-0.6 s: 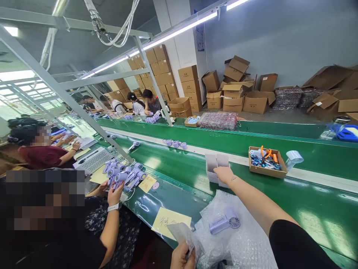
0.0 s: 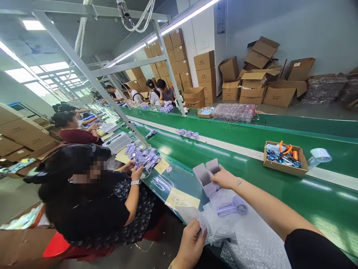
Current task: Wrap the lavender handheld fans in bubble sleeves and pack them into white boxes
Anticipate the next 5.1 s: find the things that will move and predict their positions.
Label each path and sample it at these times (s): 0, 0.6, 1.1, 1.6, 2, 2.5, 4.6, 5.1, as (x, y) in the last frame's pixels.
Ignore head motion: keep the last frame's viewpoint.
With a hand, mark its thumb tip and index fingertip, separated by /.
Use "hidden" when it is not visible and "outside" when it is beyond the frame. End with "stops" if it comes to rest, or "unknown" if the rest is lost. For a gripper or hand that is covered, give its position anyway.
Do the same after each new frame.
open white box: (208, 180) (208, 180) (198, 183) stops
open white box: hidden hidden hidden (217, 165) (217, 165) (222, 167) (219, 166) (210, 178)
clear bubble sleeve: (193, 219) (196, 224) (204, 214) (208, 219) (206, 218) hidden (191, 190) (186, 197)
left hand: (204, 229)/(204, 238) (203, 239)/(208, 236) (195, 232)/(199, 234) (205, 230)/(205, 233) (190, 210)/(191, 212) (142, 163)/(152, 169) (200, 200)/(204, 197) (195, 203)/(196, 199)
right hand: (214, 182)/(215, 183) (218, 181)/(212, 175) (242, 240)/(239, 216) outside/(239, 265) (227, 166)/(227, 155) (215, 161)/(220, 158) (217, 165)/(218, 154) (216, 182)/(216, 186)

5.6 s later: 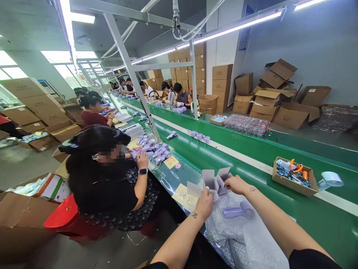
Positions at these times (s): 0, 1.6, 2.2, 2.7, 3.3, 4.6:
clear bubble sleeve: (200, 192) (223, 237) (225, 227) (218, 239) (232, 246) (234, 216)
left hand: (209, 201)/(211, 198) (211, 230)/(216, 227) (221, 217)/(214, 214) (218, 239)/(217, 239) (243, 237)/(241, 243) (234, 209)/(234, 215)
right hand: (228, 187)/(228, 189) outside/(273, 268) outside unknown

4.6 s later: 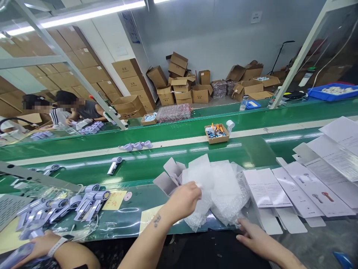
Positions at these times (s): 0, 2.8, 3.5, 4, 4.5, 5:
clear bubble sleeve: (197, 200) hidden (184, 244) (184, 247) (185, 246) (204, 231)
stack of bubble sleeves: (226, 191) (226, 191) (211, 202) (211, 192) (224, 194) (225, 192)

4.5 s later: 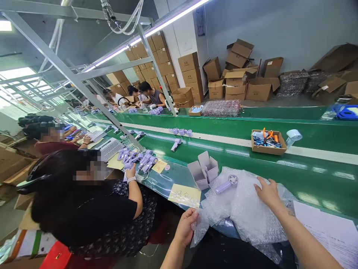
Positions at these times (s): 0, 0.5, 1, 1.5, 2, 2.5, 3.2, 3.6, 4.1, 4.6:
clear bubble sleeve: (200, 227) (220, 228) (221, 227) (202, 199) (229, 224) (232, 225) (223, 229) (225, 225) (229, 223) (224, 224)
left hand: (199, 212)/(197, 216) (223, 218)/(221, 218) (225, 219)/(222, 221) (195, 194)/(196, 197) (231, 220)/(228, 221) (234, 220)/(234, 219) (227, 220)/(227, 220) (241, 225)/(238, 223) (240, 221)/(236, 220) (232, 221)/(229, 222)
right hand: (256, 184)/(258, 177) (235, 203)/(236, 196) (238, 197)/(237, 190) (269, 185)/(266, 189) (277, 181)/(280, 184) (290, 178)/(282, 174) (232, 218)/(232, 199) (265, 179)/(267, 175) (278, 176)/(274, 169) (242, 199)/(238, 187)

